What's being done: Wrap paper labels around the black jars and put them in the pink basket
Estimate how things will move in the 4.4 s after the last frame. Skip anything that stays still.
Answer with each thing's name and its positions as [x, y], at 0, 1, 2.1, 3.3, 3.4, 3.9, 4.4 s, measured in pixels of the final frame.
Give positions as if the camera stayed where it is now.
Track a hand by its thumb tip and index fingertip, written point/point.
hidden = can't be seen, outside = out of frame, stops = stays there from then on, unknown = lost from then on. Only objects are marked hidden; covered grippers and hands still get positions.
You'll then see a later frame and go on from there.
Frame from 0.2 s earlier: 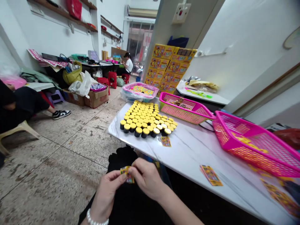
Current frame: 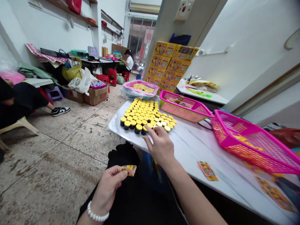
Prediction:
yellow printed label sleeve: [129, 170] [129, 156] [129, 160] [130, 163] [132, 166] [133, 163] [134, 164]
black jar with yellow lid: hidden [138, 154] [139, 155] [141, 165] [144, 164] [142, 163] [140, 165]
left hand: [129, 170]/[128, 173] [128, 155]/[127, 156] [128, 157]/[128, 159] [129, 159]/[127, 159] [131, 160]/[129, 164] [132, 160]/[130, 162] [133, 161]/[131, 164]
right hand: [145, 137]/[144, 130] [138, 154]/[141, 149] [140, 160]/[141, 154] [140, 167]/[142, 161] [143, 166]/[145, 159] [143, 166]/[143, 157] [139, 169]/[139, 162]

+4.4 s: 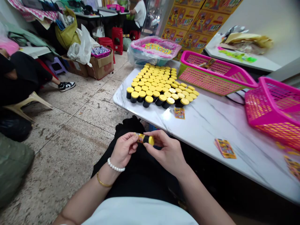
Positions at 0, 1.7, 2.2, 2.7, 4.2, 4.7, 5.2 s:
yellow printed label sleeve: [141, 138] [229, 158] [243, 109] [243, 111] [230, 107] [258, 47] hidden
black jar with yellow lid: [148, 139] [250, 159] [251, 109] [248, 111] [235, 109] [261, 46] hidden
left hand: [140, 135]/[138, 137] [170, 131]/[164, 131] [255, 105]/[237, 111] [265, 106]/[246, 109] [245, 97]/[232, 120] [246, 102]/[227, 110] [238, 111]/[234, 113]

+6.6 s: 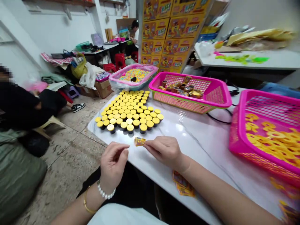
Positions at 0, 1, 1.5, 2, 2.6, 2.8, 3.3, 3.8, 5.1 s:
yellow printed label sleeve: [140, 142] [127, 138] [129, 138] [131, 139] [140, 131] [169, 112] [171, 108] [170, 108] [168, 111]
black jar with yellow lid: hidden [141, 132] [142, 132] [141, 134] [148, 130] [176, 111] [176, 107] [174, 107] [171, 112]
left hand: [126, 150]/[129, 148] [128, 138]/[127, 138] [129, 139]/[126, 141] [131, 141]/[126, 143] [139, 129]/[136, 127] [170, 107]/[164, 108] [180, 106]/[176, 106] [176, 101]/[175, 103] [172, 100]/[172, 116]
right hand: [146, 144]/[145, 145] [143, 135]/[141, 127] [143, 130]/[143, 130] [139, 136]/[142, 132] [148, 136]/[148, 125] [171, 118]/[173, 106] [182, 111]/[182, 105] [181, 110]/[178, 104] [175, 112]/[177, 110]

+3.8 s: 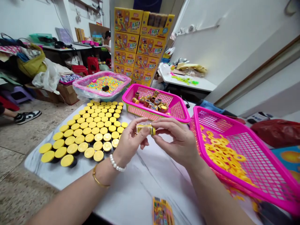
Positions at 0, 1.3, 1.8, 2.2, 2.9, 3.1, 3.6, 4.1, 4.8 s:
yellow printed label sleeve: [144, 129] [141, 133] [144, 135] [143, 135] hidden hidden hidden hidden hidden
black jar with yellow lid: [148, 129] [145, 136] [147, 137] [146, 137] hidden hidden hidden hidden hidden
yellow printed label sleeve: [163, 212] [163, 212] [163, 212] [163, 212] [163, 212] [162, 218] [131, 168] [109, 164] [118, 171]
left hand: [149, 125]/[148, 123] [145, 121]/[146, 139] [146, 123]/[148, 137] [144, 121]/[146, 138] [179, 183]/[169, 180] [168, 216]/[168, 212] [135, 174]/[137, 170] [114, 169]/[114, 164] [113, 179]/[118, 176]
right hand: [155, 133]/[152, 127] [150, 137]/[151, 134] [148, 138]/[149, 130] [147, 138]/[148, 133] [167, 114]/[173, 101] [154, 121]/[162, 111] [140, 132]/[143, 145] [129, 168]/[135, 175] [120, 171]/[127, 175]

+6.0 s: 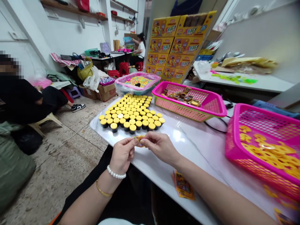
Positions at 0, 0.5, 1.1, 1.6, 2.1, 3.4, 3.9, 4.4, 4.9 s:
black jar with yellow lid: hidden [160, 128] [153, 130] [146, 135] [141, 139] [141, 144] hidden hidden hidden
black jar with yellow lid: hidden hidden [146, 144] [146, 144] [146, 144] [146, 144] [146, 144] [160, 127] [164, 133]
left hand: [140, 139]/[137, 141] [140, 139]/[136, 140] [137, 134]/[134, 137] [137, 134]/[136, 137] [142, 141]/[141, 136] [136, 134]/[141, 144] [140, 135]/[140, 136] [149, 143]/[148, 138] [149, 142]/[147, 139]
right hand: [141, 139]/[143, 145] [159, 130]/[158, 130] [152, 132]/[152, 125] [144, 139]/[145, 132] [143, 142]/[139, 134] [141, 145]/[139, 139] [168, 119]/[168, 107] [160, 129]/[157, 122] [163, 131]/[162, 124]

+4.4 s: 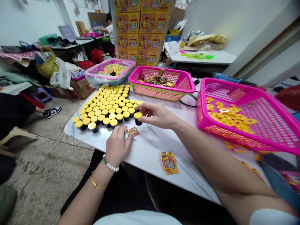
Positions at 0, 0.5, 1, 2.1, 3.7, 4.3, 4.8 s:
yellow printed label sleeve: [134, 132] [134, 132] [133, 139] [123, 132] hidden [127, 136] [121, 132]
black jar with yellow lid: [138, 118] [144, 123] [144, 123] [144, 123] [144, 123] [145, 125] [134, 124]
left hand: [133, 135]/[131, 131] [133, 134]/[131, 132] [133, 139]/[134, 138] [125, 136]/[121, 141] unknown
right hand: [139, 119]/[136, 112] [142, 120]/[141, 114] [136, 139]/[138, 145] [121, 132]/[127, 138] unknown

